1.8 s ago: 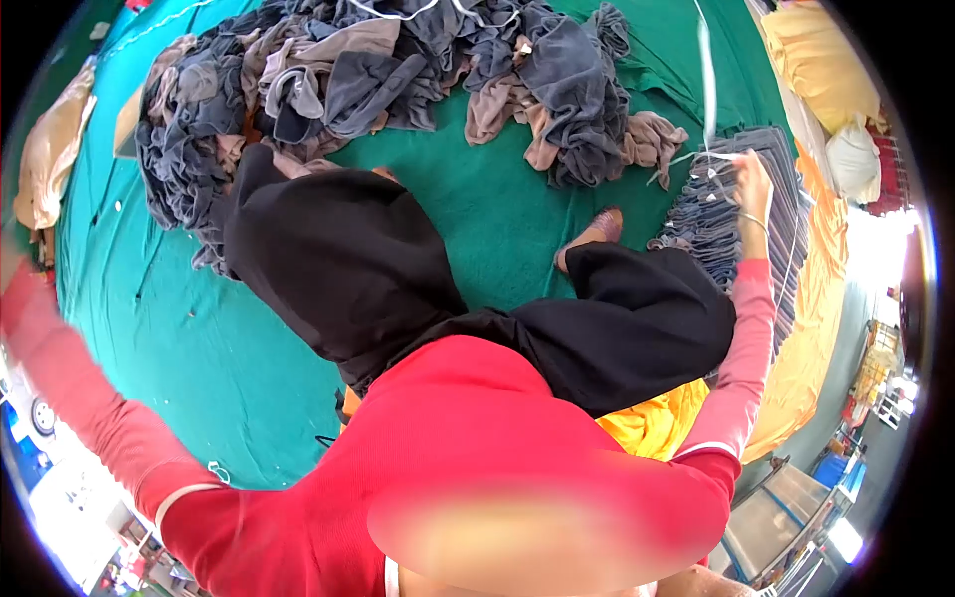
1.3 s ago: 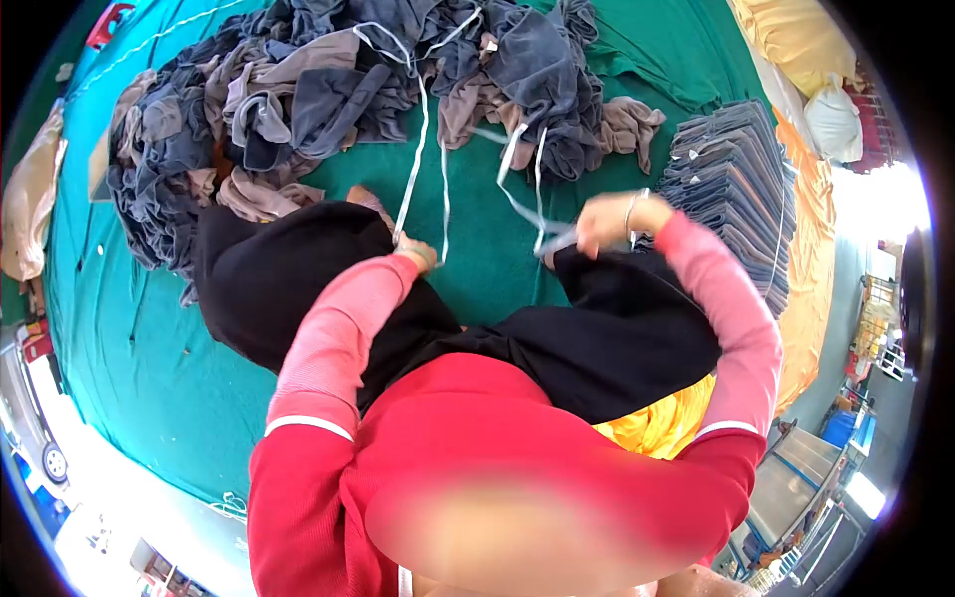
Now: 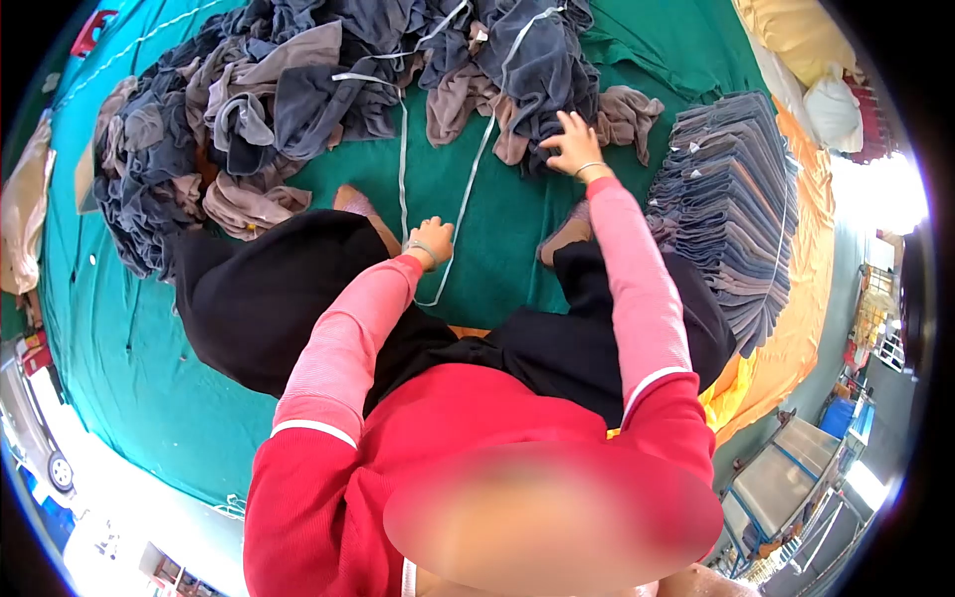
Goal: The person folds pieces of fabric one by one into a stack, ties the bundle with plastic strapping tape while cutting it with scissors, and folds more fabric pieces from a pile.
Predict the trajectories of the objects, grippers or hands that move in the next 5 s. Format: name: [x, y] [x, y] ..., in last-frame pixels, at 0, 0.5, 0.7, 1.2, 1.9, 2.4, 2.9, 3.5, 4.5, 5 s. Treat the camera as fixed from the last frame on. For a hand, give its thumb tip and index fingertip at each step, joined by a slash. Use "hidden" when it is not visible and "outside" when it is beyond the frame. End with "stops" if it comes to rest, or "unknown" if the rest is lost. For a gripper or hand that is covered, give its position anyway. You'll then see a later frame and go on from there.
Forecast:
white plastic strapping tape: [451, 254] [471, 251] [464, 284] stops
dark blue-grey towel: [546, 67] [585, 95] [621, 102] [543, 154] [518, 271] [514, 222] [479, 213] [477, 204] stops
dark blue-grey towel: hidden hidden hidden hidden [566, 140] [566, 140] [566, 140] [566, 140] [503, 91] [560, 200]
left hand: [449, 247]/[450, 234] [458, 310]/[456, 292] [475, 280]/[474, 270] [563, 143]/[581, 128] [389, 181]/[429, 192] [386, 150]/[389, 98] [369, 245]/[387, 242] [421, 159]/[429, 149] [649, 66]/[667, 73] [513, 190]/[536, 156]
right hand: [553, 160]/[547, 143] [643, 95]/[651, 87] [670, 77]/[676, 64] [627, 253]/[608, 222] [647, 306]/[633, 270] [655, 229]/[651, 212] [584, 254]/[579, 263] [536, 178]/[538, 166] [734, 117]/[725, 41] [679, 181]/[648, 154]

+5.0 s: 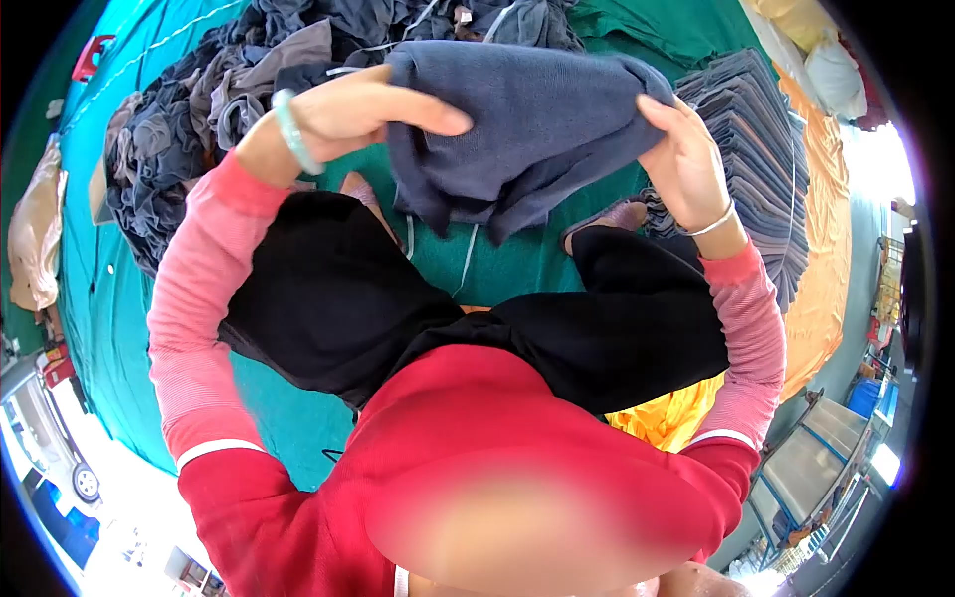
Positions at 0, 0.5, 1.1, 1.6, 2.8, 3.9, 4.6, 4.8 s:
dark blue-grey towel: [522, 131] [508, 163] [496, 117] [474, 182] [429, 165] stops
dusty pink towel with logo: [498, 94] [498, 94] [498, 94] [498, 94] [490, 92] [477, 107] [487, 62] [476, 87]
left hand: [461, 116]/[491, 93] [361, 131]/[380, 114] [358, 119]/[359, 109] [386, 173]/[382, 169] [413, 187]/[411, 158] outside/[510, 10] [344, 39]/[374, 28] [324, 58]/[347, 31]
right hand: [647, 99]/[611, 80] [679, 152]/[649, 154] [656, 150]/[658, 142] [569, 190]/[571, 186] [506, 100]/[507, 97] [551, 46]/[547, 26] [704, 102]/[680, 92] [715, 120]/[701, 106]

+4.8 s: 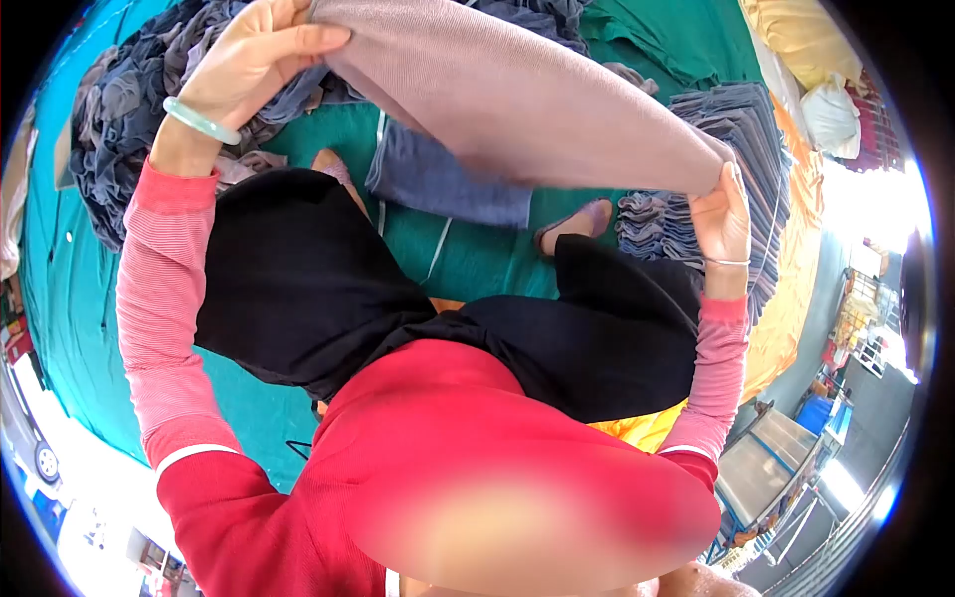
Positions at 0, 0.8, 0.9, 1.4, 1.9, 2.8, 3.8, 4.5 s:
dusty pink towel with logo: [522, 104] [464, 168] [453, 188] [450, 170] [450, 170] [450, 170] [450, 170] hidden
dark blue-grey towel: hidden hidden hidden [554, 43] [599, 17] [519, 162] [499, 99] [468, 163]
left hand: [335, 29]/[365, 1] [340, 207]/[340, 190] [348, 211]/[347, 195] [416, 132]/[421, 117] [431, 95]/[444, 73] [583, 5]/[611, 38] outside [332, 181]/[329, 183]
right hand: [727, 165]/[715, 148] [590, 221]/[592, 226] [570, 226]/[575, 232] [517, 139]/[519, 127] [660, 20]/[649, 3] [573, 104]/[601, 48] [721, 166]/[722, 135] [599, 230]/[589, 209]

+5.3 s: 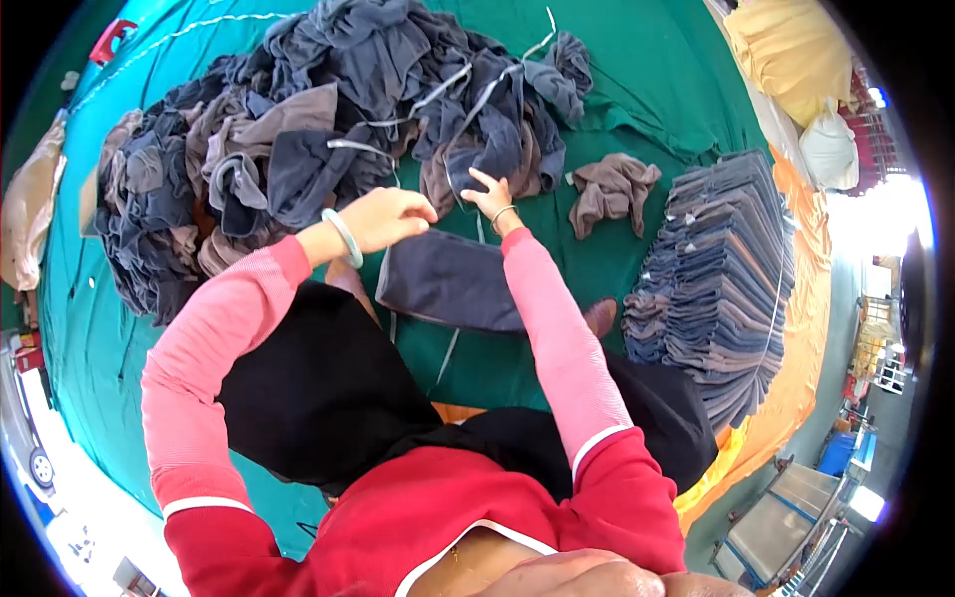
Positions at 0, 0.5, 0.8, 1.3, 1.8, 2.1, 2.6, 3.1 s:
dark blue-grey towel: [486, 146] [536, 109] [480, 271] [559, 237] [515, 268] [523, 219] [464, 313] [474, 288]
left hand: [421, 227]/[429, 219] [445, 168]/[465, 201] [513, 233]/[550, 198] [403, 122]/[494, 92] [342, 153]/[367, 145] [356, 156]/[363, 135] [350, 311]/[349, 309] [411, 267]/[419, 254]
right hand: [463, 195]/[475, 171] [578, 110]/[587, 110] [581, 427]/[562, 407] [751, 314]/[751, 281] [725, 291]/[716, 258] [691, 251]/[697, 236] [576, 352]/[576, 351] [572, 237]/[577, 223]

